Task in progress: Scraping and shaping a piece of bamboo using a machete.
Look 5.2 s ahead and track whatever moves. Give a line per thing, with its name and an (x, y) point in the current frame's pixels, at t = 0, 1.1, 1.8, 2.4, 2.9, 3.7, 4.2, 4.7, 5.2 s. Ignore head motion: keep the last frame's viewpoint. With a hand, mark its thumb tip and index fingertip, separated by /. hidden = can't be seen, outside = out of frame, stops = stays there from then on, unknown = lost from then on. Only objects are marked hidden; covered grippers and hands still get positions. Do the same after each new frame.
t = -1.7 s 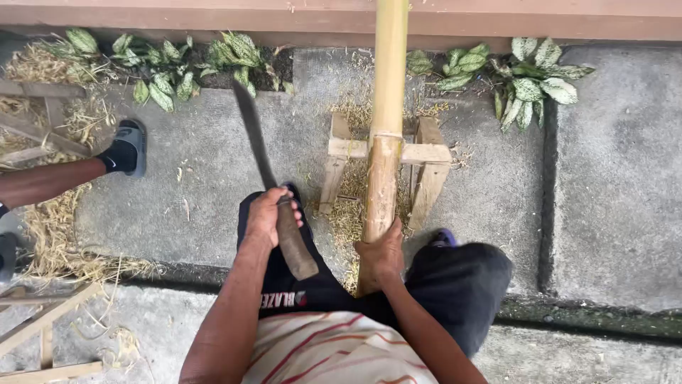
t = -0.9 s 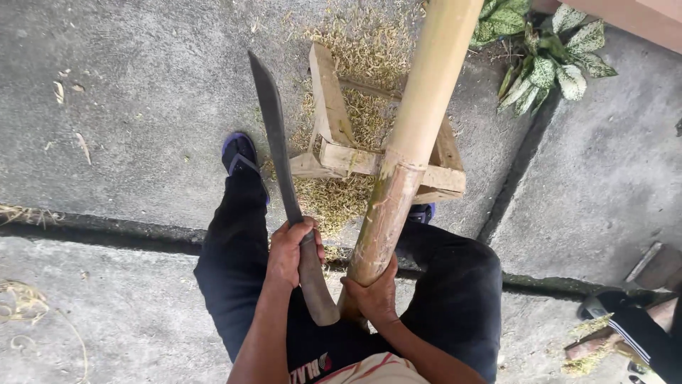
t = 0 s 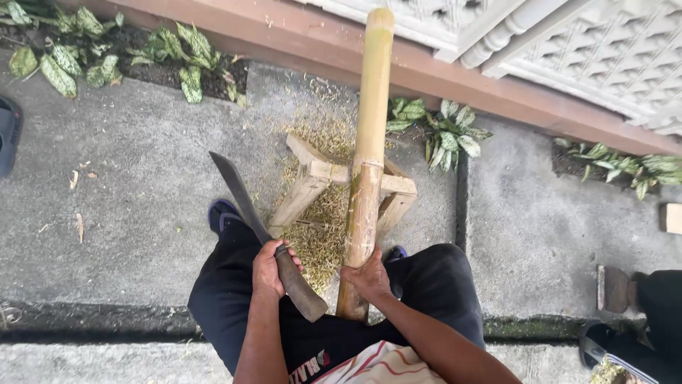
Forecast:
machete with wooden handle: (264, 237) (255, 249) (255, 249) (254, 254) (264, 248) (315, 207) (313, 175) (312, 169) (315, 168)
left hand: (280, 239)/(287, 242) (269, 250)/(275, 254) (270, 249)/(276, 255) (268, 252)/(273, 257) (278, 251)/(285, 256) (310, 212)/(296, 221) (317, 176)/(301, 183) (321, 171)/(298, 177) (324, 172)/(296, 177)
right hand: (341, 269)/(373, 243) (438, 246)/(438, 242) (448, 271)/(466, 272) (443, 269)/(462, 267) (440, 295)/(439, 276) (379, 177)/(381, 140) (383, 180)/(390, 167) (376, 184)/(393, 173) (373, 185)/(391, 175)

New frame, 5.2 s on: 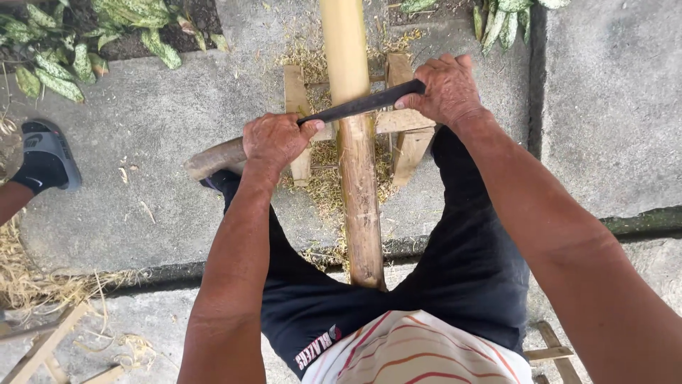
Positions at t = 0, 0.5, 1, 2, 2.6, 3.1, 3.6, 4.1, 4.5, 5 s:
machete with wooden handle: (315, 118) (313, 135) (313, 133) (317, 238) (311, 128) (316, 224) (318, 183) (310, 140) (306, 134) (307, 145)
left hand: (323, 123)/(298, 136) (321, 134)/(298, 142) (322, 138)/(302, 140) (324, 243)/(301, 250) (317, 133)/(297, 139) (321, 228)/(299, 234) (320, 188)/(297, 197) (318, 136)/(297, 142) (317, 147)/(297, 155) (316, 137)/(302, 134)
right hand: (396, 113)/(421, 90) (397, 119)/(420, 98) (397, 124)/(417, 108) (394, 228)/(413, 212) (392, 113)/(411, 89) (388, 210)/(410, 192) (394, 172)/(408, 152) (392, 129)/(409, 114) (388, 120)/(405, 105) (391, 137)/(408, 109)

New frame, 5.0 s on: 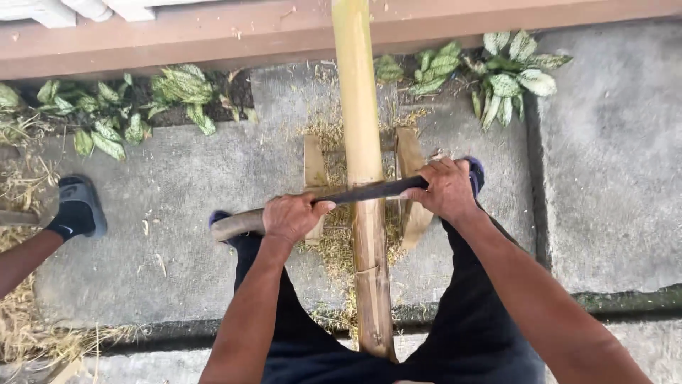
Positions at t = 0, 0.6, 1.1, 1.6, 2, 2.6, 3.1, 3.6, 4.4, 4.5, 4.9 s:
machete with wooden handle: (324, 201) (320, 218) (316, 217) (323, 232) (323, 193) (324, 195) (318, 245) (318, 309) (320, 271) (318, 300) (314, 270)
left hand: (332, 196)/(319, 188) (325, 227)/(306, 227) (320, 221)/(300, 230) (326, 233)/(314, 236) (331, 200)/(315, 206) (331, 195)/(311, 201) (328, 245)/(308, 250) (330, 310)/(310, 311) (329, 276)/(308, 281) (328, 297)/(307, 299) (326, 271)/(306, 272)
right hand: (404, 198)/(421, 173) (394, 211)/(414, 202) (385, 202)/(406, 192) (387, 220)/(404, 204) (397, 179)/(417, 163) (395, 184)/(416, 166) (386, 237)/(410, 217) (396, 304)/(416, 290) (392, 268)/(417, 253) (392, 296)/(413, 277) (391, 263)/(408, 242)

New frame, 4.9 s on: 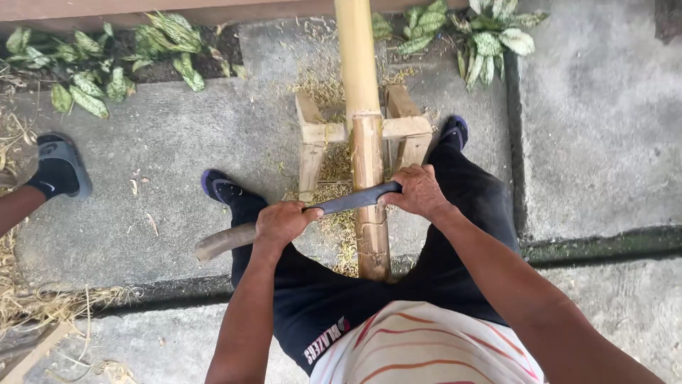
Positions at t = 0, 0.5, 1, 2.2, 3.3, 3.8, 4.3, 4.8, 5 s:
machete with wooden handle: (309, 211) (307, 203) (317, 206) (318, 235) (299, 293) (314, 298) (321, 280) (318, 143) (318, 129)
left hand: (321, 209)/(302, 215) (321, 204)/(298, 214) (327, 202)/(308, 214) (326, 241)/(307, 249) (304, 301)/(298, 317) (320, 305)/(311, 323) (319, 278)/(308, 295) (329, 141)/(311, 150) (330, 130)/(310, 139)
right hand: (380, 200)/(394, 182) (388, 194)/(404, 177) (388, 196)/(403, 178) (396, 182)/(413, 157) (361, 292)/(356, 278) (360, 297)/(357, 283) (391, 239)/(390, 226) (392, 125)/(401, 111) (389, 118)/(404, 104)

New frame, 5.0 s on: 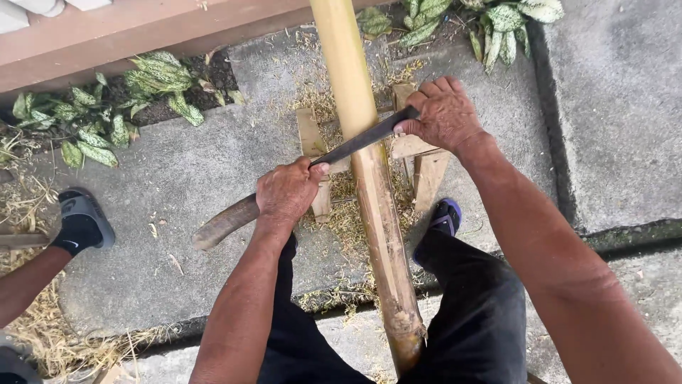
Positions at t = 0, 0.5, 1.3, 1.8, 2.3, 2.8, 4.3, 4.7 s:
machete with wooden handle: (313, 164) (323, 173) (339, 290) (338, 285) (313, 152) (313, 169) (310, 166) (327, 289)
left hand: (325, 166)/(307, 178) (337, 173)/(317, 181) (355, 289)/(334, 292) (353, 288)/(337, 291) (329, 151)/(310, 160) (328, 171)/(312, 173) (323, 169)/(307, 173) (341, 290)/(321, 292)
right hand: (396, 135)/(414, 113) (399, 138)/(412, 102) (416, 256)/(431, 225) (414, 254)/(428, 223) (396, 130)/(421, 103) (393, 145)/(419, 115) (388, 142)/(419, 119) (406, 265)/(428, 239)

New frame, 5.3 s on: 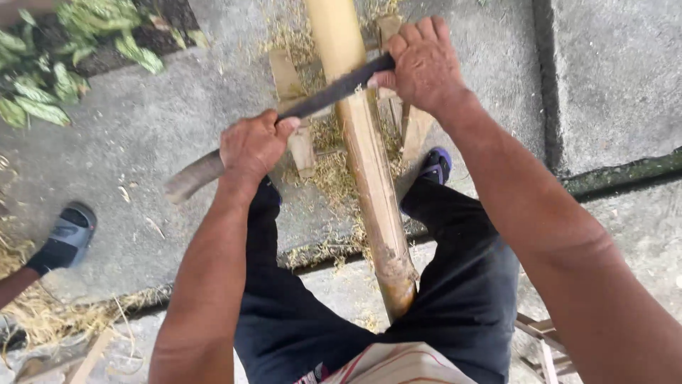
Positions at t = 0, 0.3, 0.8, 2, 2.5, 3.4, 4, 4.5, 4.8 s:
machete with wooden handle: (283, 117) (305, 200) (292, 135) (299, 135) (308, 184) (306, 201) (337, 268) (299, 155) (296, 149)
left hand: (301, 122)/(279, 130) (317, 202)/(297, 209) (303, 140)/(284, 155) (304, 132)/(285, 145) (322, 186)/(299, 197) (323, 199)/(300, 210) (347, 271)/(328, 280) (312, 155)/(291, 165) (310, 151)/(288, 161)
right hand: (372, 91)/(396, 53) (385, 172)/(407, 141) (373, 102)/(401, 74) (372, 88)/(400, 53) (389, 148)/(404, 116) (383, 156)/(401, 126) (414, 236)/(431, 207) (380, 119)/(407, 95) (380, 116)/(403, 88)

